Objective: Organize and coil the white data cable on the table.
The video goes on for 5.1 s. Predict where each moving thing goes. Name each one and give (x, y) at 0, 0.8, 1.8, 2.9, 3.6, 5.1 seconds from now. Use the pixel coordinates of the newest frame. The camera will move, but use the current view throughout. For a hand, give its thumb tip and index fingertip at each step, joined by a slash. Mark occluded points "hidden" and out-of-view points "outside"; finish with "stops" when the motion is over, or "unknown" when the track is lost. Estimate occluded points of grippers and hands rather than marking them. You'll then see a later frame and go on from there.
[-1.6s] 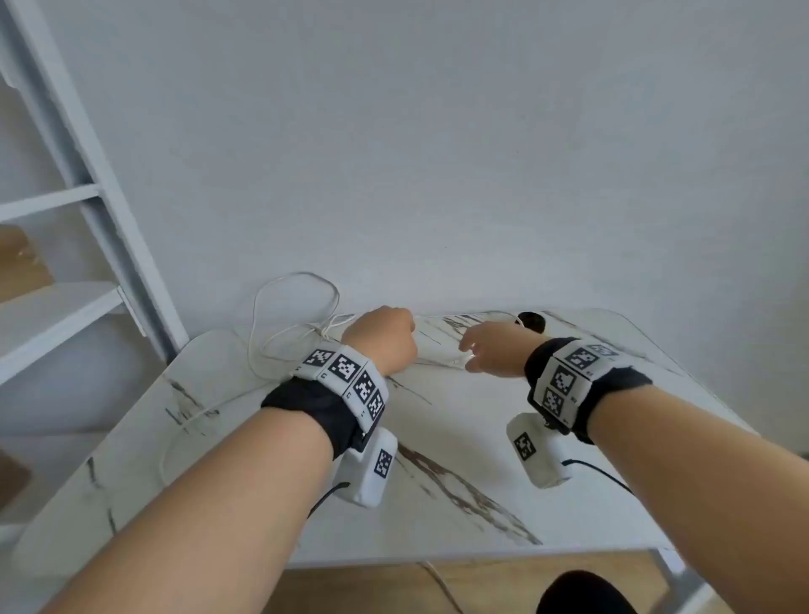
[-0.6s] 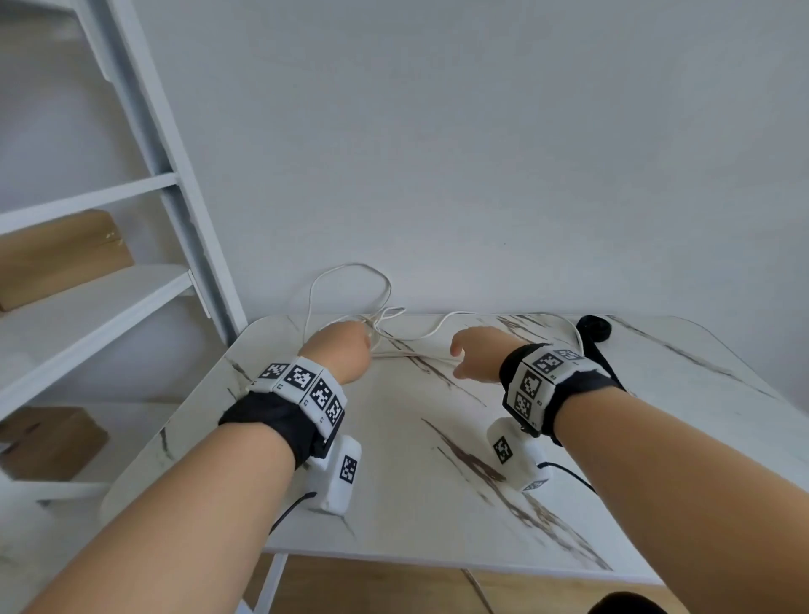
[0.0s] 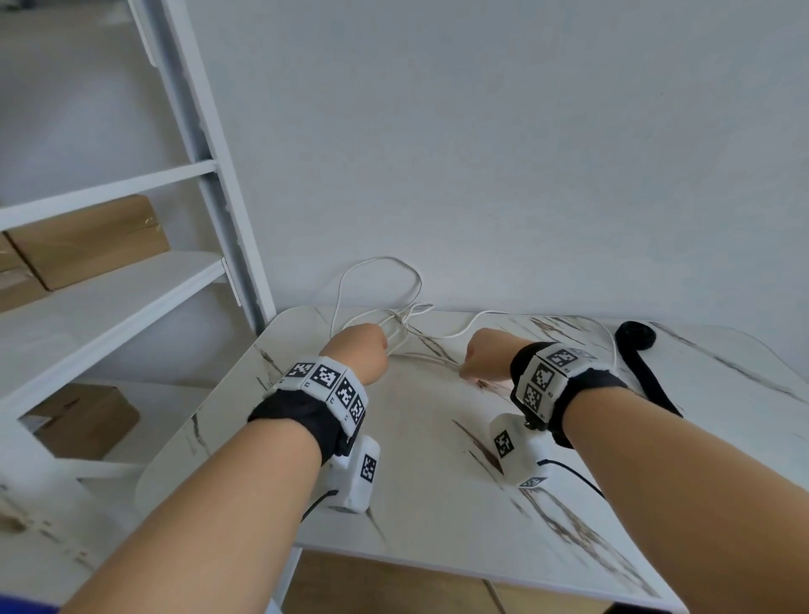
white data cable: (407, 323) (418, 321) (421, 335) (424, 344) (422, 340) (431, 335)
left hand: (366, 353)/(379, 348) (399, 325)/(393, 347) (385, 287)/(386, 312) (391, 284)/(406, 298) (357, 242)/(351, 232) (401, 288)/(413, 305)
right hand: (477, 376)/(483, 385) (464, 323)/(453, 333) (457, 282)/(450, 289) (483, 264)/(466, 265) (444, 319)/(432, 303) (482, 239)/(492, 277)

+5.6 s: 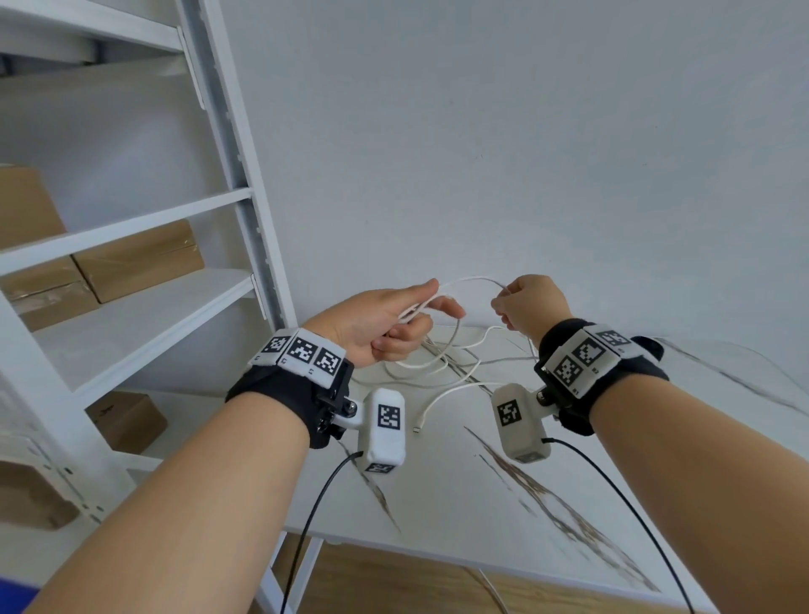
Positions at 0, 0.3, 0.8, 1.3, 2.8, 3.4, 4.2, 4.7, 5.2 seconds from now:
white data cable: (449, 344) (438, 321) (411, 332) (411, 343) (442, 339) (435, 295) (406, 315) (391, 298) (406, 302)
left hand: (437, 280)/(462, 316) (400, 234)/(438, 253) (394, 250)/(406, 240) (392, 280)/(399, 263) (445, 293)/(469, 308) (407, 235)/(437, 232) (375, 224)/(387, 233) (353, 229)/(336, 214) (390, 259)/(379, 224)
right hand: (498, 304)/(497, 305) (500, 345)/(500, 349) (446, 377)/(421, 380) (440, 349)/(427, 357) (495, 313)/(483, 312) (482, 304)/(468, 312) (435, 365)/(438, 364) (433, 314)/(419, 324) (433, 299)/(407, 300)

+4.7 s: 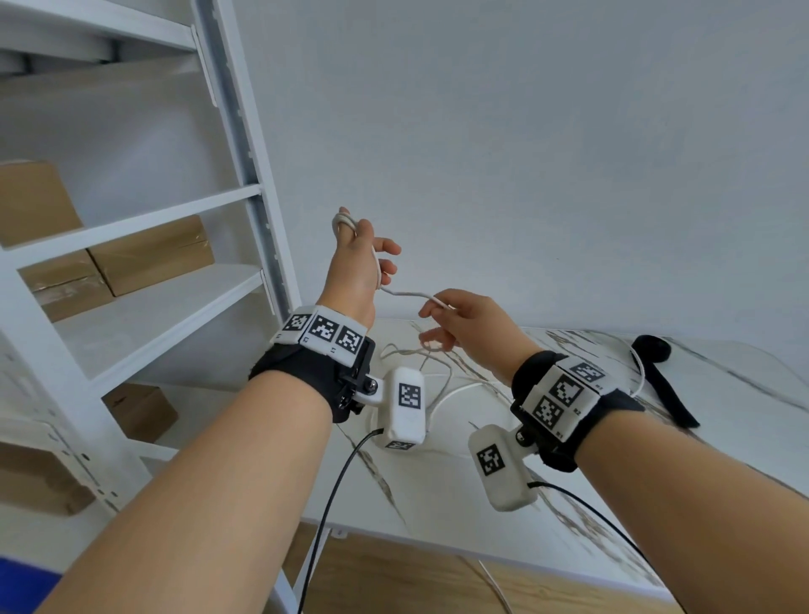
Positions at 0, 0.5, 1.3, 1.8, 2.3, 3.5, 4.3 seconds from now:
white data cable: (398, 294) (413, 297) (462, 273) (452, 308) (406, 277) (395, 293) (419, 306)
left hand: (361, 225)/(345, 210) (398, 255)/(387, 220) (419, 290)/(421, 316) (436, 272)/(458, 289) (376, 237)/(400, 244) (384, 232)/(387, 233) (410, 293)/(414, 281)
right hand: (439, 310)/(426, 319) (439, 295)/(414, 295) (482, 278)/(480, 273) (473, 308)/(475, 312) (455, 316)/(460, 333) (420, 361)/(393, 343) (447, 290)/(438, 310)

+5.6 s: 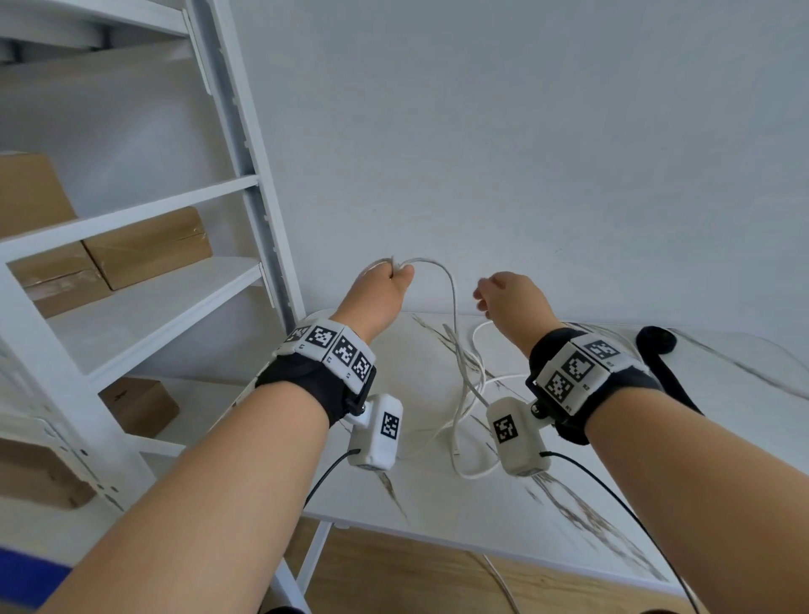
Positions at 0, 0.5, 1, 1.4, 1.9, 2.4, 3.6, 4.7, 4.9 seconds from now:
white data cable: (453, 304) (452, 306) (429, 294) (397, 276) (428, 284) (416, 253) (409, 258) (399, 271) (387, 288)
left hand: (406, 263)/(406, 283) (412, 273)/(421, 294) (419, 248)/(442, 268) (367, 224)/(396, 234) (406, 231)/(434, 246) (376, 195)/(407, 200) (367, 209)/(398, 209) (374, 227)/(400, 225) (383, 236)/(391, 234)
right hand: (485, 282)/(475, 299) (471, 281)/(467, 299) (506, 303)/(491, 292) (530, 329)/(513, 325) (477, 308)/(458, 295) (498, 337)/(485, 337) (485, 316)/(484, 329) (436, 323)/(442, 341) (414, 331)/(420, 347)

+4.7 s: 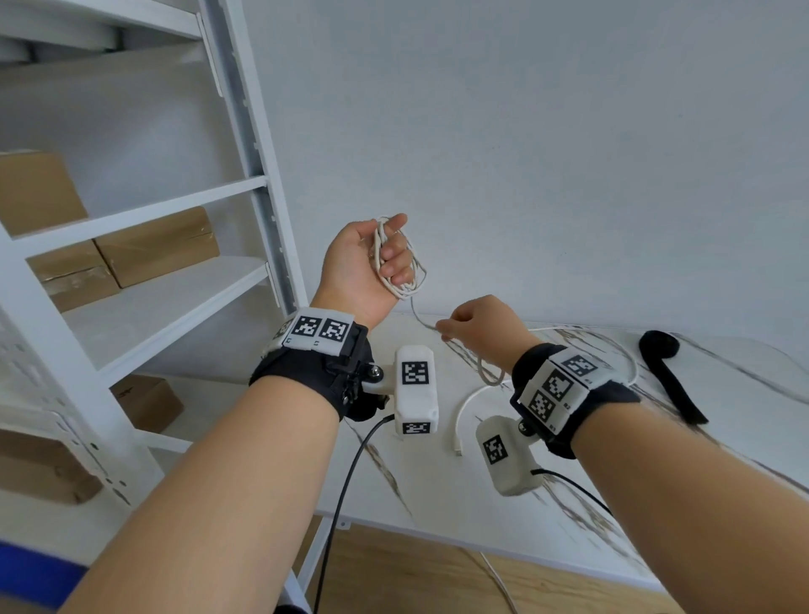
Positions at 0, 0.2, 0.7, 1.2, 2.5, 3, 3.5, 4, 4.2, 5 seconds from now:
white data cable: (407, 272) (394, 289) (387, 256) (401, 280) (428, 281) (442, 306) (431, 266) (430, 259) (422, 250) (402, 239)
left hand: (383, 228)/(408, 226) (392, 238)/(399, 235) (395, 263)/(400, 250) (398, 277)/(399, 276) (435, 295)/(430, 306) (451, 269)/(460, 298) (400, 212)/(429, 233) (382, 212)/(419, 218) (369, 204)/(406, 207) (359, 205)/(380, 190)
right hand: (443, 324)/(448, 341) (421, 331)/(426, 347) (427, 324)/(419, 359) (446, 317)/(424, 319) (512, 272)/(505, 275) (492, 282)/(485, 278) (489, 305)/(476, 302) (495, 321)/(473, 322) (501, 323)/(478, 317) (500, 319)/(483, 321)

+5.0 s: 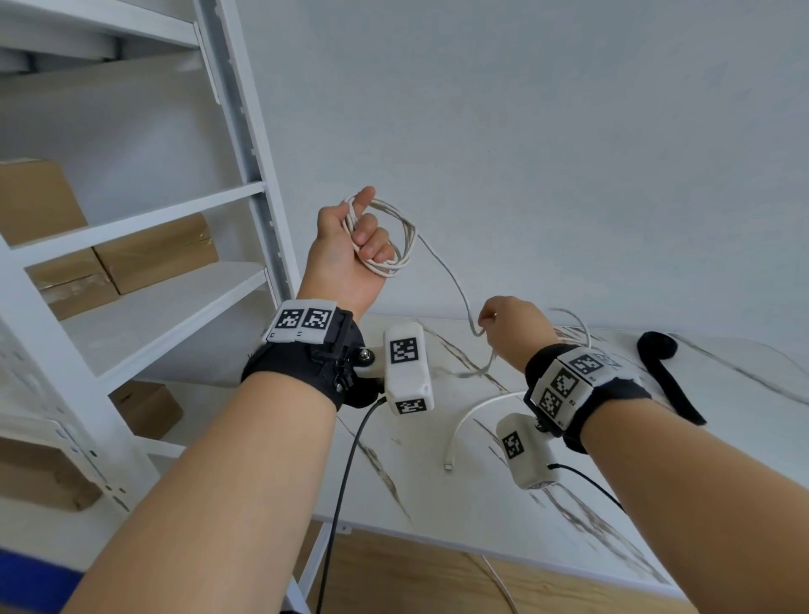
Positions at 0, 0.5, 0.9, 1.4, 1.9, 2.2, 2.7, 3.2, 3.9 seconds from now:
white data cable: (398, 243) (393, 254) (368, 243) (401, 257) (408, 258) (407, 252) (391, 240) (390, 242) (408, 280)
left hand: (355, 210)/(376, 196) (376, 203)/(377, 198) (384, 233)/(377, 205) (411, 263)/(418, 243) (424, 265)/(420, 257) (389, 246)/(394, 257) (339, 239)/(345, 250) (338, 240)/(340, 248) (398, 248)/(404, 266)
right hand: (497, 322)/(481, 324) (443, 337)/(434, 341) (437, 336)/(428, 331) (448, 275)/(469, 271) (474, 269)/(478, 278) (491, 277)/(479, 267) (559, 287)/(538, 277) (568, 301)/(551, 279) (441, 334)/(426, 335)

